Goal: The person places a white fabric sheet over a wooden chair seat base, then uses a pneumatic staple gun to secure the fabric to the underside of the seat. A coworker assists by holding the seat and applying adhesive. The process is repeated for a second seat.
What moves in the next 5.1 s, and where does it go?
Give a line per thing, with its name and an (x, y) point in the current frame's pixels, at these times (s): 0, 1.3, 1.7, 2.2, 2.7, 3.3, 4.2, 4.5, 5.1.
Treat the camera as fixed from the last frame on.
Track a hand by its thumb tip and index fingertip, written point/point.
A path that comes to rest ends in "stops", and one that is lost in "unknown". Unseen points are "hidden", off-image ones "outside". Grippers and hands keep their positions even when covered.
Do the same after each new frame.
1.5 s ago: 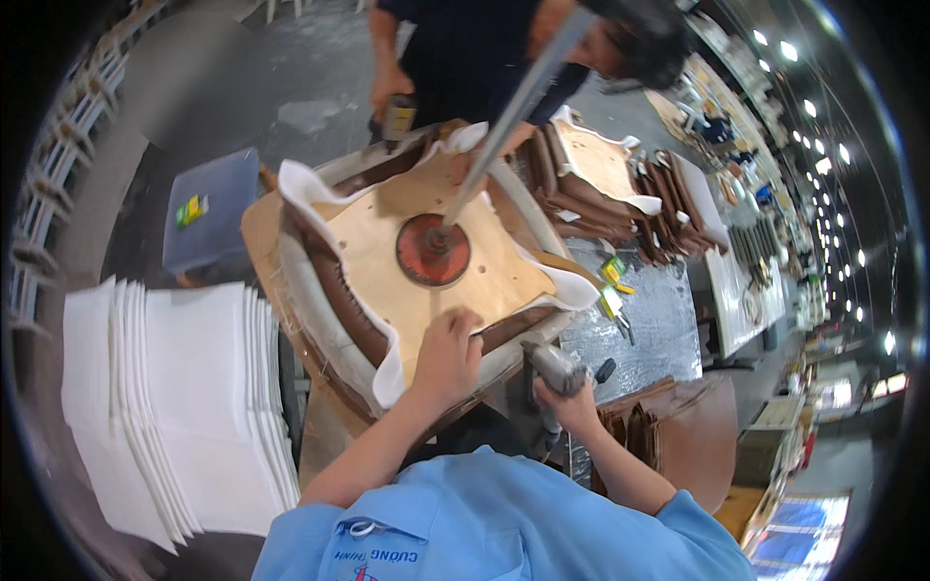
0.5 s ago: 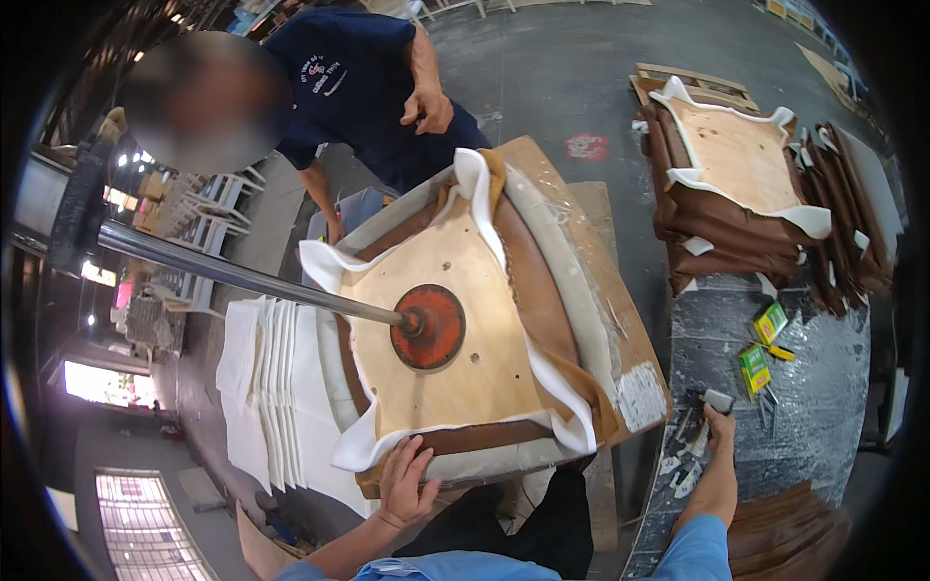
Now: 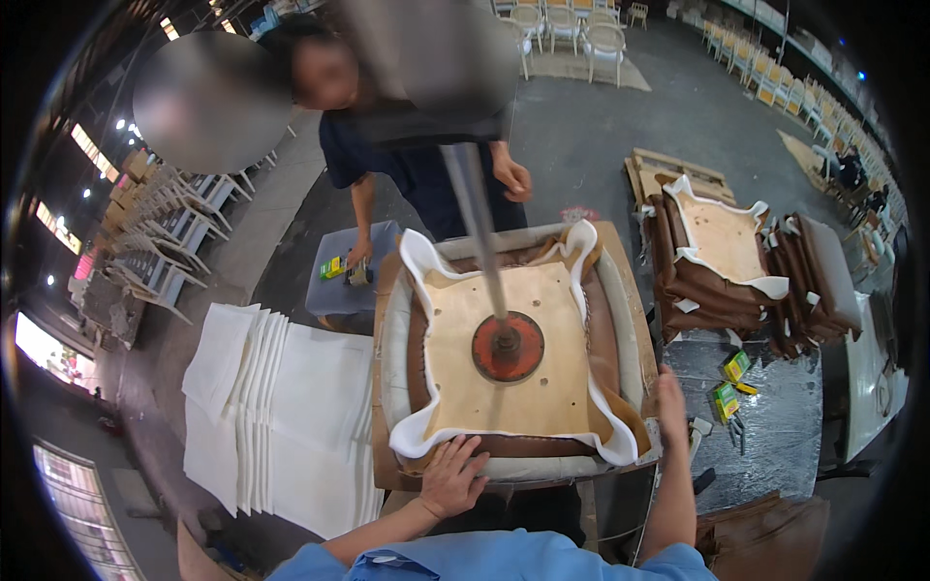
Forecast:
left hand: (486, 477)/(488, 453) (466, 467)/(471, 455) (470, 468)/(470, 471) (509, 468)/(513, 466) (501, 465)/(501, 476) (503, 453)/(504, 464) (483, 473)/(480, 469) (483, 481)/(491, 455) (464, 482)/(476, 463)
right hand: (657, 377)/(662, 367) (630, 389)/(645, 385) (626, 393)/(642, 392) (626, 408)/(640, 398) (628, 408)/(635, 400) (629, 405)/(635, 397) (609, 410)/(638, 378) (582, 455)/(614, 428) (551, 500)/(590, 481)

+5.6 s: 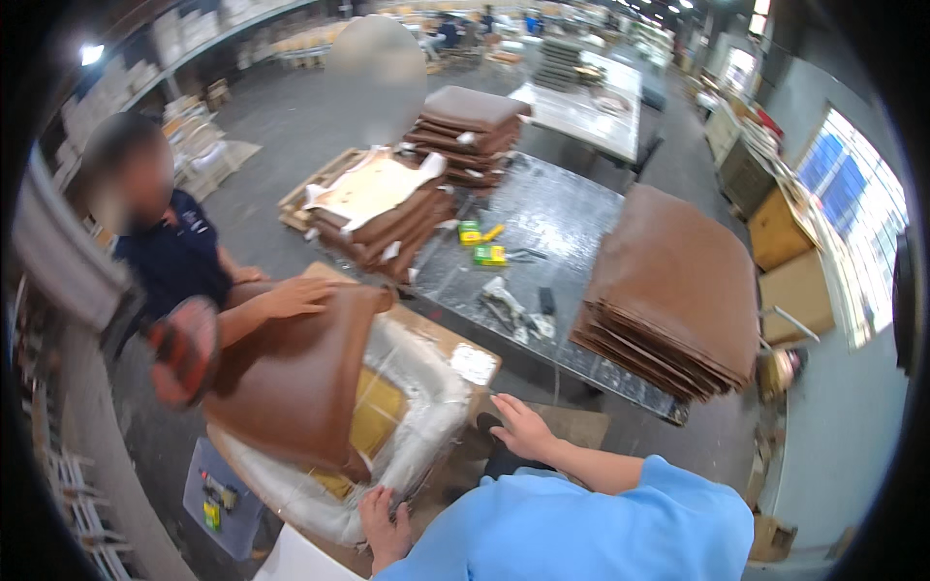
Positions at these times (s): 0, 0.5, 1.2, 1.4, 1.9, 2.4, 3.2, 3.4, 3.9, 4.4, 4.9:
brown leather sheet with tan backing: (680, 279) (680, 279) (676, 254) (675, 253) (692, 253) (687, 247) (694, 248) (694, 247) (709, 239) (646, 235) (544, 301)
left hand: (407, 503)/(392, 487) (437, 465)/(416, 445) (437, 453)/(419, 441) (440, 430)/(422, 423) (449, 405)/(412, 378) (442, 454)/(417, 435) (432, 479)/(395, 463) (429, 478)/(391, 462) (423, 483)/(389, 466) (435, 441)/(416, 412) (430, 298)/(429, 289)
right hand: (494, 431)/(495, 397) (558, 380)/(556, 360) (628, 259)/(644, 247) (627, 257)/(641, 242) (633, 248)/(645, 243) (636, 244)/(642, 242) (653, 223)/(656, 223) (651, 226)/(655, 229) (670, 213)/(669, 221) (647, 189)/(644, 206) (492, 267)/(477, 264)

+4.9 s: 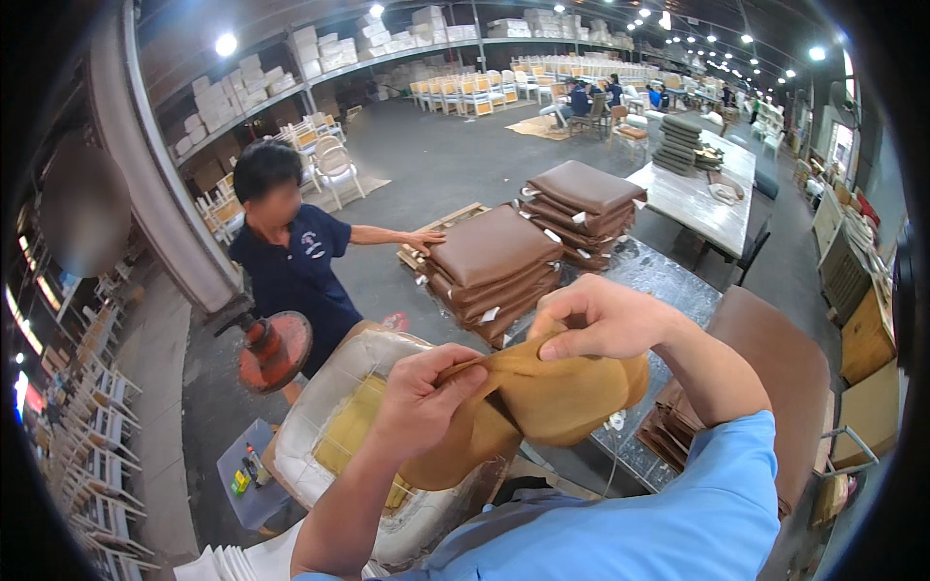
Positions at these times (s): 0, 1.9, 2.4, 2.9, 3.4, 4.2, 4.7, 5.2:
brown leather sheet with tan backing: (523, 399) (521, 494) (442, 546) (290, 470) (384, 447) (380, 438) (384, 449) (389, 449)
left hand: (485, 371)/(488, 364) outside outside outside (249, 431)/(246, 436) (351, 534)/(336, 518) (353, 563)/(353, 558) (352, 560)/(350, 559)

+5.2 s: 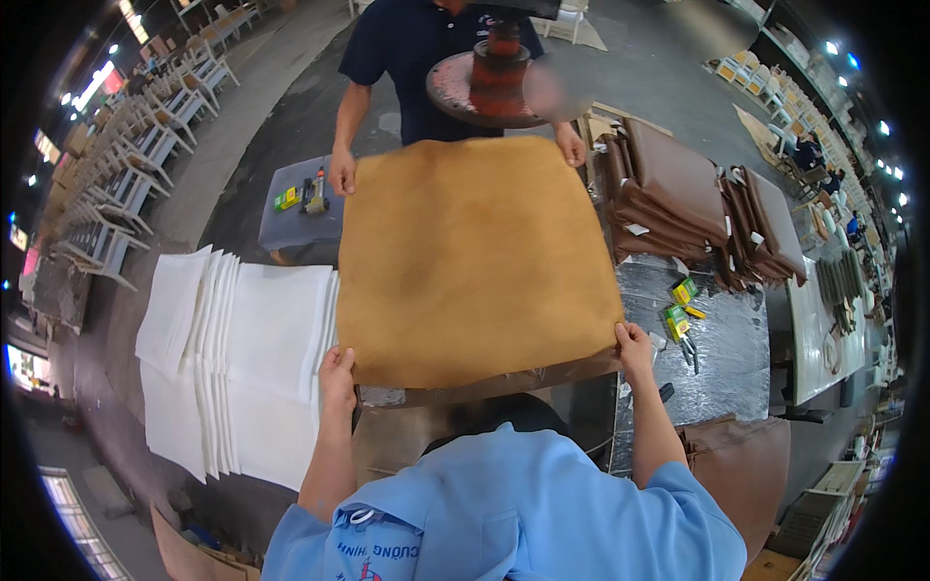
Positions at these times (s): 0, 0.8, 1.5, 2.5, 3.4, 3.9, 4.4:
brown leather sheet with tan backing: (477, 264) (465, 261) (452, 259) (463, 271) (424, 259) (429, 267) (429, 267)
left hand: (350, 344)/(349, 341) (408, 349)/(388, 326) (396, 368)/(391, 342) (358, 269)/(367, 272) (341, 367)/(324, 361) (282, 364)/(276, 354) (302, 360)/(299, 353)
right hand: (616, 319)/(612, 330) (589, 317)/(609, 288) (533, 326)/(548, 289) (581, 246)/(605, 229) (386, 383)/(385, 338) (411, 396)/(414, 341) (392, 387)/(390, 341)

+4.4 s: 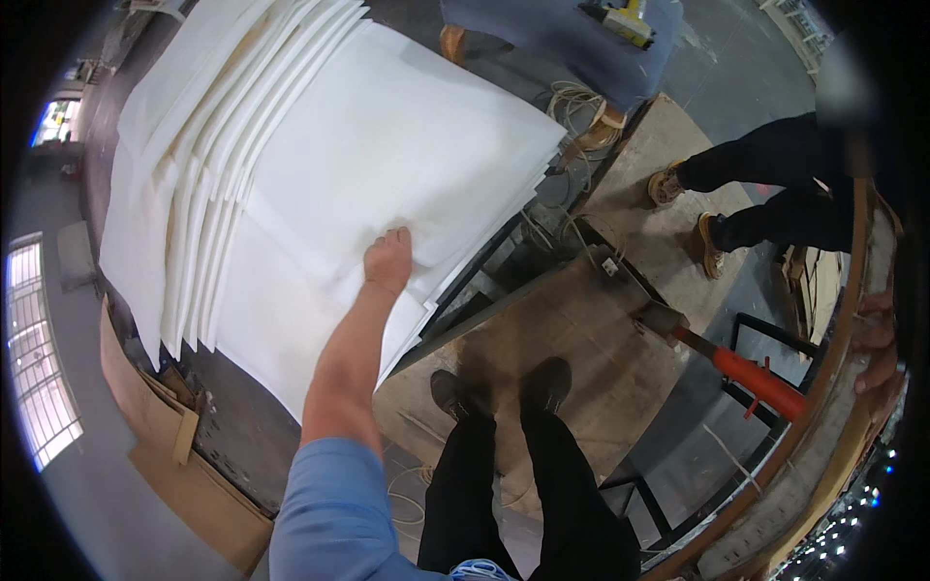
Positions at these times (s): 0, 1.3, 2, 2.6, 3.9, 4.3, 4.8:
plywood seat base with white padding sheet: (400, 167) hidden hidden hidden (833, 439) (830, 435) (817, 441)

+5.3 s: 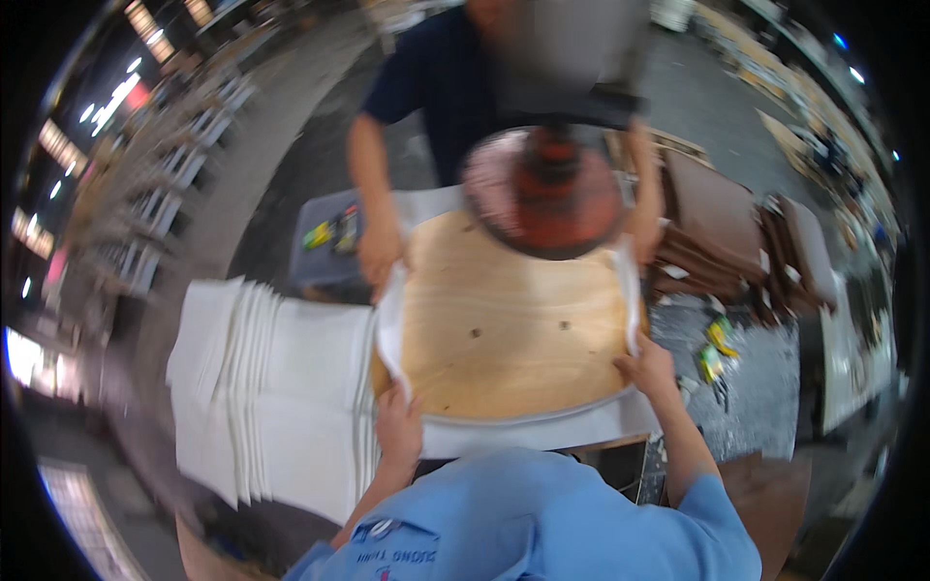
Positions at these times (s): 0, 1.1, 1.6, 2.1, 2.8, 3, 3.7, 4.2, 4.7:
brown leather sheet with tan backing: (379, 370) (643, 335) (634, 299) (638, 294) (439, 343) (375, 356) (364, 374) (375, 337) hidden
plywood seat base with white padding sheet: (511, 320) (513, 323) (517, 318) (514, 313) (503, 320) (495, 320) (493, 329) (509, 322) (513, 319)
left hand: (417, 401)/(399, 378) (381, 350)/(380, 351) (566, 410)/(577, 374) (588, 405)/(613, 379) (441, 339)/(417, 318) (389, 369)/(388, 362) (382, 410)/(416, 408) (389, 358)/(377, 344) (402, 356)/(379, 341)
right hand: (615, 361)/(636, 326) (636, 314)/(641, 317) (626, 317)/(631, 324) (636, 319)/(637, 329) (642, 364)/(638, 364) (642, 356)/(646, 355) (644, 397)/(638, 389) (641, 359)/(649, 355) (622, 357)/(649, 349)

